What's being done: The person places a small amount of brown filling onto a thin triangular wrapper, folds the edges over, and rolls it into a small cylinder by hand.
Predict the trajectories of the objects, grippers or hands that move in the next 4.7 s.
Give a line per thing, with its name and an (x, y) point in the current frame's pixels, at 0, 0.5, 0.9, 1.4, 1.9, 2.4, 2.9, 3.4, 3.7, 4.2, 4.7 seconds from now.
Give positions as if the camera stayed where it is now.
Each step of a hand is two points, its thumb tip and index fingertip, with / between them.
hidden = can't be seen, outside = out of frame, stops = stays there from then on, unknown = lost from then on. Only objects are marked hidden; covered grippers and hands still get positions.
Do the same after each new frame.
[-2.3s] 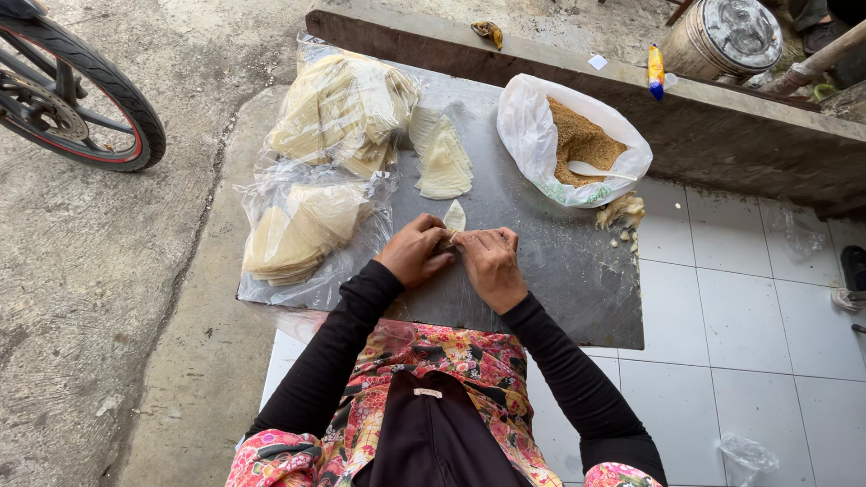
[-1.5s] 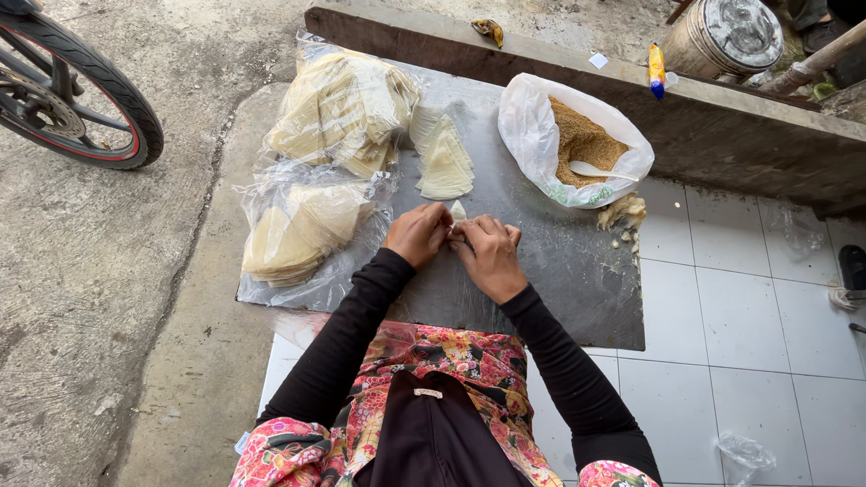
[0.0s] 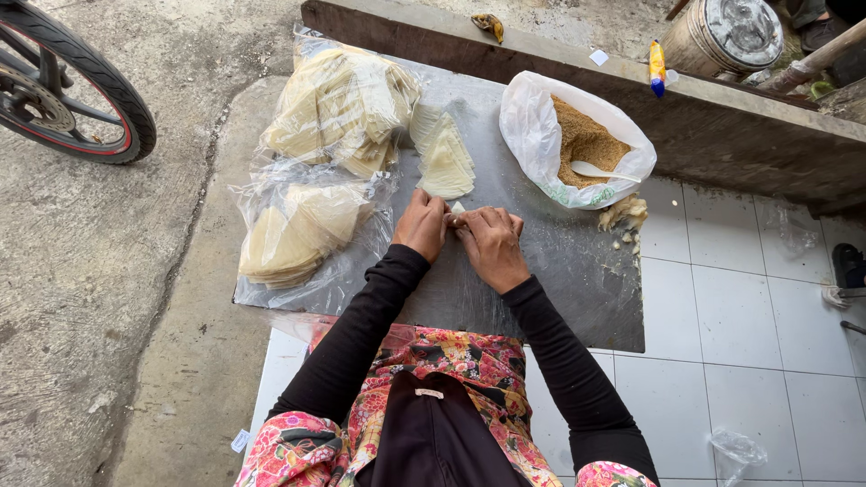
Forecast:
thin triangular wrapper: hidden hidden hidden hidden hidden (450, 167) (459, 207) (450, 247) stops
left hand: (447, 216)/(442, 209) (449, 220)/(446, 212) (445, 225)/(441, 220) (435, 218)/(451, 199) (430, 204)/(432, 187) (439, 186)/(416, 178) (449, 202)/(440, 203) (435, 255)/(431, 252) stops
right hand: (460, 230)/(461, 219) (462, 223)/(465, 212) (467, 241)/(459, 221) (476, 215)/(464, 183) (464, 230)/(468, 226) (444, 325)/(449, 323) (494, 363)/(479, 330) (610, 176)/(617, 173) (609, 186)/(618, 177) (613, 178)/(613, 176) (625, 181)/(622, 176)

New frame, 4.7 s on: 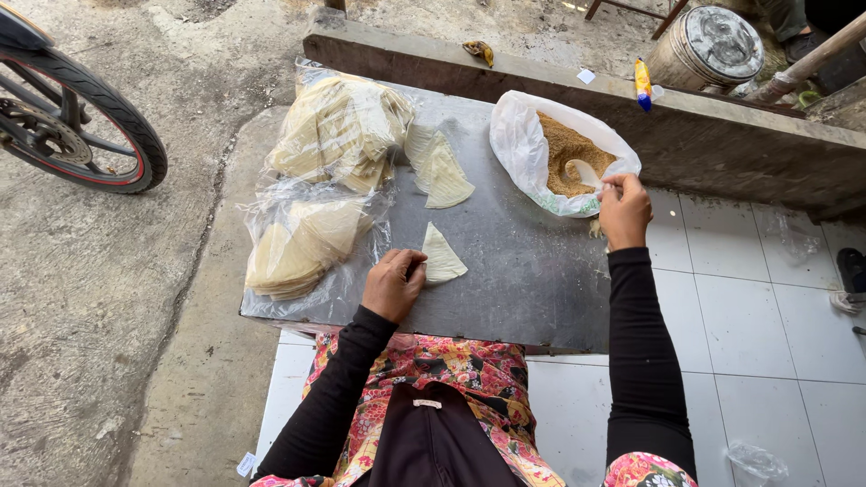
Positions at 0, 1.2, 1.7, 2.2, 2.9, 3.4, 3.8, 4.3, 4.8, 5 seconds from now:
white plastic spoon: (589, 177) (436, 256) (598, 177) (572, 172) stops
right hand: (607, 187)/(604, 182) (469, 263)/(462, 256) (617, 192)/(622, 186) (461, 279)/(458, 271) (438, 269)/(436, 263) (436, 282)/(430, 267) (438, 274)/(430, 262) (440, 265)/(437, 256) (441, 255)/(440, 241) (435, 265)/(434, 251)

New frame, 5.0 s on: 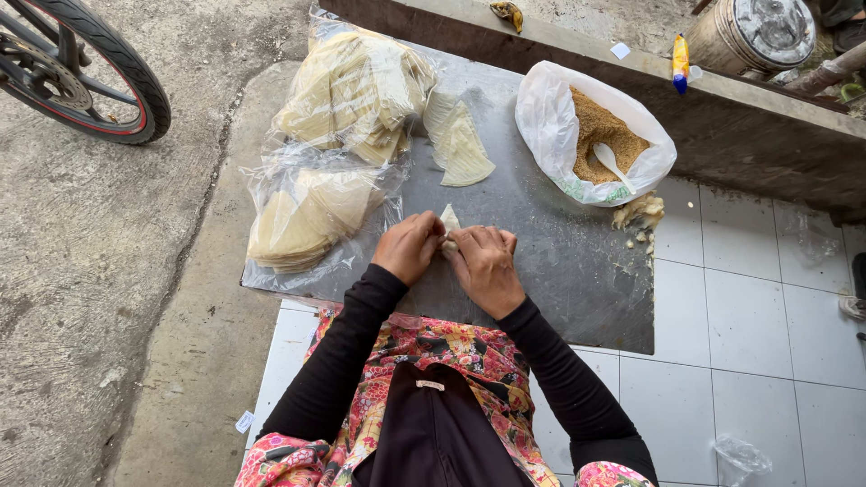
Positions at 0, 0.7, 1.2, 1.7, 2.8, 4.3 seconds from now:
thin triangular wrapper: (449, 229) (448, 225) (447, 223) (447, 219) (444, 203) hidden
left hand: (439, 237)/(435, 230) (440, 250)/(435, 239) (437, 236)/(434, 229) (437, 228)/(435, 220) (431, 210)/(431, 201) (457, 175)/(438, 168)
right hand: (452, 250)/(452, 236) (450, 247)/(452, 239) (450, 239)/(451, 232) (450, 233)/(452, 224) (466, 213)/(453, 186) (451, 361)/(445, 335)

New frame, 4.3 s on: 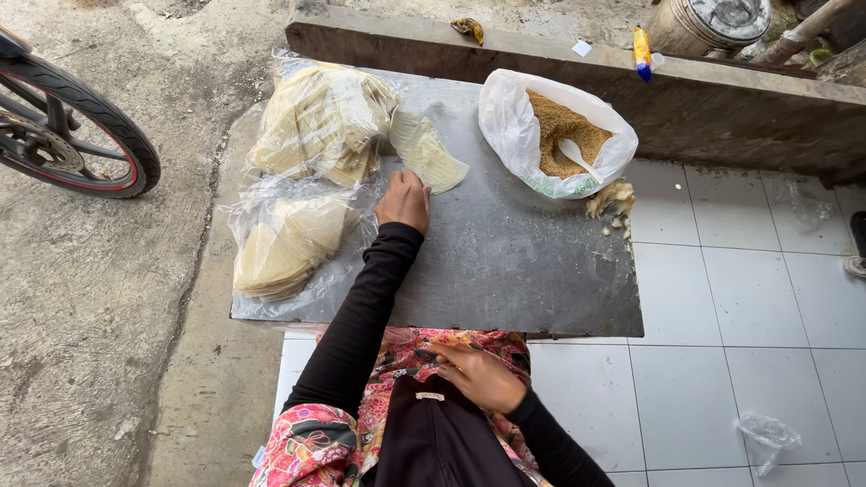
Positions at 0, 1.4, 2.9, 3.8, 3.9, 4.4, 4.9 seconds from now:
white plastic spoon: (576, 156) (574, 167) (435, 241) (558, 164) stops
thin triangular wrapper: (438, 165) (438, 244) (433, 241) stops
left hand: (430, 188)/(411, 184) (415, 250)/(413, 245) (409, 247)/(405, 241) (411, 247)/(407, 240) (414, 247)/(409, 240) (425, 246)/(420, 239) (426, 256)/(427, 242)
right hand: (442, 369)/(435, 344) (595, 176)/(599, 171) (478, 253)/(471, 247) (483, 257)/(481, 246) (472, 262)/(469, 251) (463, 252)/(457, 245) (445, 256)/(443, 247)

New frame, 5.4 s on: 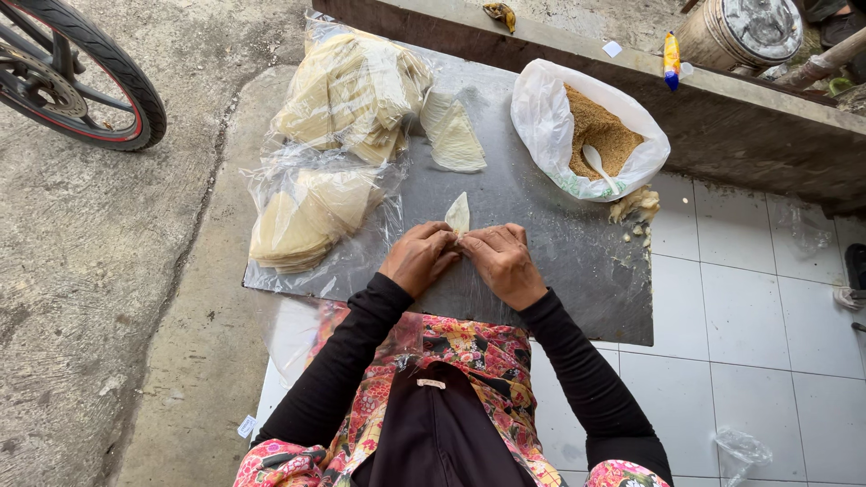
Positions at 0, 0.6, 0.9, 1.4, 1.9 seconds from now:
left hand: (454, 255)/(452, 238) (454, 249)/(450, 232) (449, 229)/(450, 223) (451, 246)/(447, 231) (449, 232)/(442, 219)
right hand: (469, 251)/(464, 239) (466, 237)/(465, 228) (467, 230)/(465, 223) (462, 244)/(463, 233) (460, 236)/(461, 225)

